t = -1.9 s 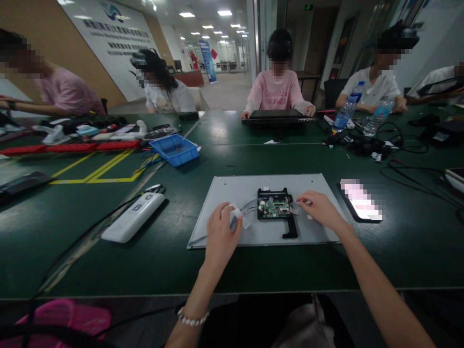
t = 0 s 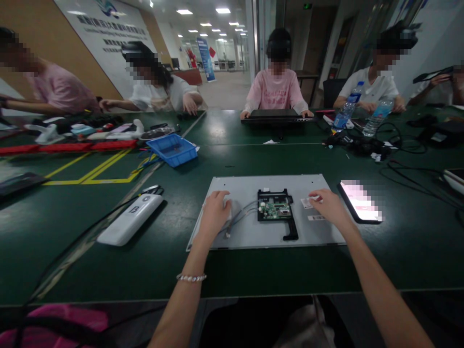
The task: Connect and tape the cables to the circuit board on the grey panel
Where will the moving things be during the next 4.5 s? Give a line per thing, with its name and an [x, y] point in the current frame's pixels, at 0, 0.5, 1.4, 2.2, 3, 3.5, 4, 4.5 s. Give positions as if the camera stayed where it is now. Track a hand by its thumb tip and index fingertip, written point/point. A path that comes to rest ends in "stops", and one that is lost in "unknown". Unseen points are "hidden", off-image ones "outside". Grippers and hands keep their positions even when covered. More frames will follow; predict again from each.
left hand: [229, 201]/[232, 195] [263, 187]/[263, 182] [267, 182]/[267, 181] [229, 204]/[226, 194] [234, 194]/[239, 190] [269, 206]/[266, 184] [266, 220]/[266, 186] [265, 220]/[265, 186]
right hand: [312, 200]/[309, 197] [310, 203]/[305, 199] [314, 199]/[311, 195] [313, 198]/[309, 195] [313, 199]/[308, 195] [313, 200]/[307, 197] [314, 198]/[309, 195] [279, 186]/[277, 183]

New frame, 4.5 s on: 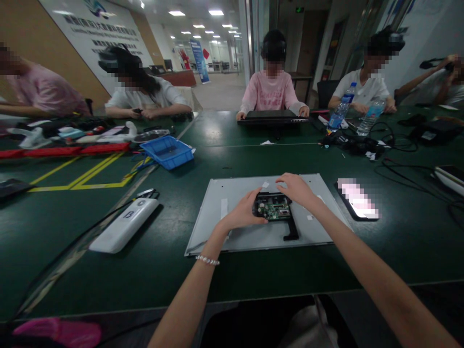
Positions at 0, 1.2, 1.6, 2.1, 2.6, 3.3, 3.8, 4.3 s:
small white tape piece: [265, 185] [265, 185] [265, 185] [265, 185] [292, 190] [263, 192] stops
small white tape piece: [320, 198] [320, 198] [320, 198] [320, 198] [320, 198] [320, 198] [313, 200] [306, 202]
left hand: [265, 221]/[264, 187] [226, 196]/[231, 188] [222, 206]/[229, 200] [233, 196]/[233, 187] [270, 221]/[264, 190] [270, 221]/[262, 190] [270, 222]/[263, 189] [280, 223]/[286, 205]
right hand: [278, 187]/[276, 184] [309, 190]/[303, 186] [311, 200]/[305, 197] [308, 194]/[304, 190] [295, 190]/[291, 190] [268, 194]/[264, 195] [290, 193]/[284, 188] [311, 201]/[308, 200]

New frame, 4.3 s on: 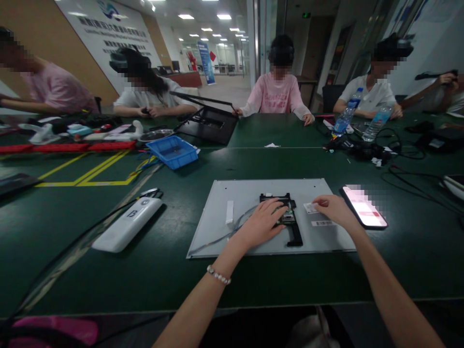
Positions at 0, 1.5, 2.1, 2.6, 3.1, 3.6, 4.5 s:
long white tape strip: [230, 212] [230, 212] [231, 210] [237, 214] [240, 220] [241, 221] [243, 226]
small white tape piece: [312, 207] [301, 214] [299, 217] [299, 217] [299, 217] [299, 217] [299, 213]
left hand: [284, 227]/[291, 210] [289, 221]/[294, 207] [231, 209]/[235, 200] [233, 205]/[235, 206] [237, 220]/[240, 208] [240, 230]/[245, 219] [270, 196]/[269, 190]
right hand: [317, 206]/[313, 204] [305, 210]/[302, 210] [306, 209]/[303, 209] [308, 206]/[303, 206] [258, 238]/[247, 229] [248, 256]/[243, 243] [302, 216]/[300, 215]

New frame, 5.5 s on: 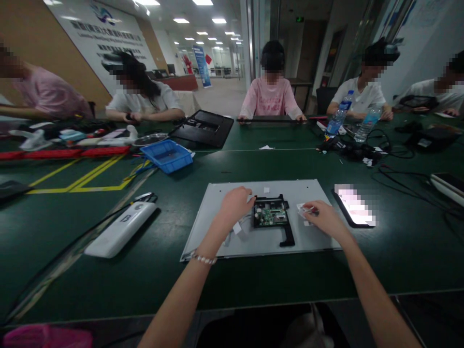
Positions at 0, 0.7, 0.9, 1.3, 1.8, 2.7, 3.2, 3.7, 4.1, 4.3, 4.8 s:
long white tape strip: [237, 226] [231, 212] [226, 210] stops
small white tape piece: [267, 189] [267, 189] [267, 189] [267, 189] [267, 189] [267, 191] [286, 195] stops
small white tape piece: [302, 211] [303, 211] [303, 212] [302, 211] [302, 209] [315, 207] stops
left hand: [254, 199]/[252, 196] [230, 218]/[237, 215] [228, 220]/[234, 220] [244, 215]/[246, 205] [265, 213]/[264, 195] [267, 220]/[263, 195] stops
right hand: [307, 213]/[304, 208] [307, 218]/[303, 210] [307, 218]/[303, 210] [304, 216]/[300, 210] [305, 210]/[302, 207] [271, 191]/[270, 193] [294, 198]/[288, 197] [305, 214]/[301, 212] [305, 203]/[301, 198] [296, 200]/[292, 194] [287, 192]/[284, 192]

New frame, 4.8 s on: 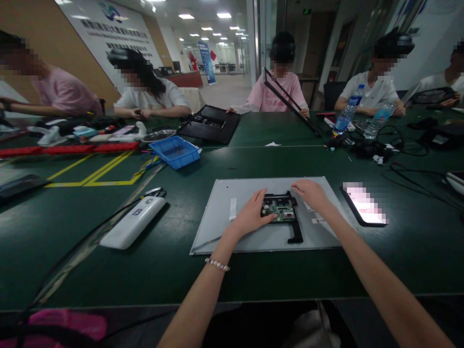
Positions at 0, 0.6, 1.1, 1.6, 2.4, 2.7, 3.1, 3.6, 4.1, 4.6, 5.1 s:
small white tape piece: [294, 189] [267, 192] stops
small white tape piece: [323, 203] [323, 203] [323, 203] [319, 204] [314, 205] [302, 209] [300, 211] stops
left hand: [275, 215]/[269, 189] [275, 216]/[268, 188] [275, 216]/[268, 189] [275, 215]/[268, 187] [277, 212]/[281, 195] [285, 215]/[289, 201] [295, 223]/[301, 209] [295, 226]/[300, 214] [295, 225]/[298, 216] [270, 206]/[271, 190] [235, 202]/[239, 192]
right hand: [294, 188]/[291, 188] [274, 195]/[270, 197] [274, 195]/[269, 197] [299, 194]/[292, 191] [319, 205]/[316, 204] [307, 207]/[304, 206] [303, 209]/[302, 209] [301, 211]/[299, 212] [302, 215]/[298, 214] [310, 205]/[306, 204] [313, 204]/[308, 203]

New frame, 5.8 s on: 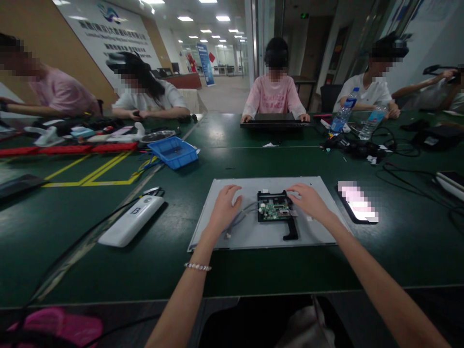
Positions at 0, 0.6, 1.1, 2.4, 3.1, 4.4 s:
small white tape piece: [265, 191] [265, 190] [271, 187] stops
left hand: [241, 198]/[244, 189] [266, 224]/[270, 208] stops
right hand: [291, 196]/[285, 192] [269, 189]/[266, 191] [283, 189]/[277, 188] [303, 199]/[300, 195] [273, 185]/[274, 188] [310, 206]/[307, 206]

